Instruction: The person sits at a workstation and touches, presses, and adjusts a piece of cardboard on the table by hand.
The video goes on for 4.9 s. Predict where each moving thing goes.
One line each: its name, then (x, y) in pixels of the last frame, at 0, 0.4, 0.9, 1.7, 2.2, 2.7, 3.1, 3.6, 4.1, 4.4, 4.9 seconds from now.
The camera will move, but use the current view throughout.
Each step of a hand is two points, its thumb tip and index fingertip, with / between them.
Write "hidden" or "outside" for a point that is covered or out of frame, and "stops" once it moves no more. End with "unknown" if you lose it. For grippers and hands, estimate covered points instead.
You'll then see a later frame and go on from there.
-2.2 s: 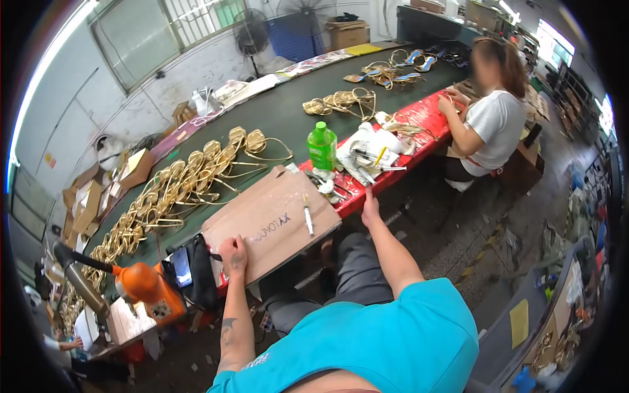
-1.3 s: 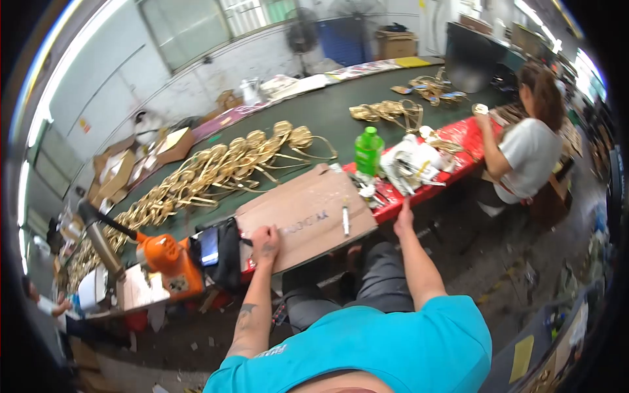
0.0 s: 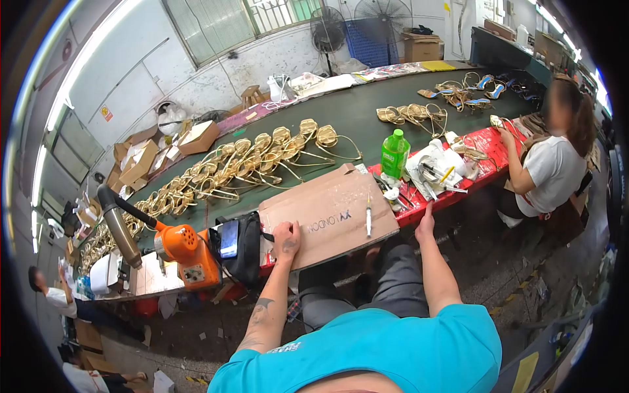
left hand: (296, 224)/(294, 230) (295, 224)/(293, 230) (297, 223)/(294, 230) (302, 224)/(297, 227) (372, 283)/(368, 280) (375, 281)/(379, 271) stops

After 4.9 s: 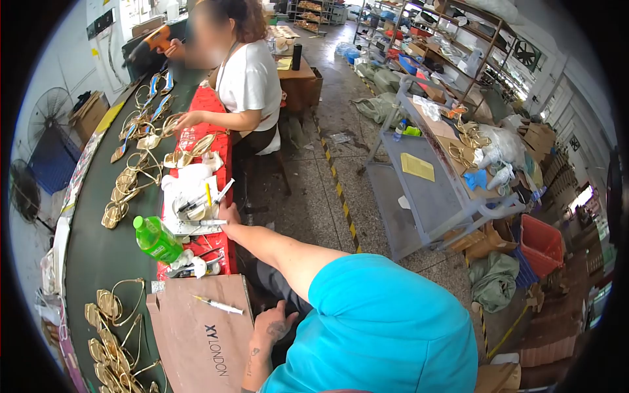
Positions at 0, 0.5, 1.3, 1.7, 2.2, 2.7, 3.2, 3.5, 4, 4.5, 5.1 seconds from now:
right hand: (221, 196)/(226, 209) (222, 195)/(227, 207) (222, 195)/(227, 207) (222, 195)/(226, 207) (212, 185)/(198, 194) (219, 193)/(219, 205) (277, 218)/(268, 220) (269, 213)/(252, 213) (299, 315)/(294, 318) outside outside

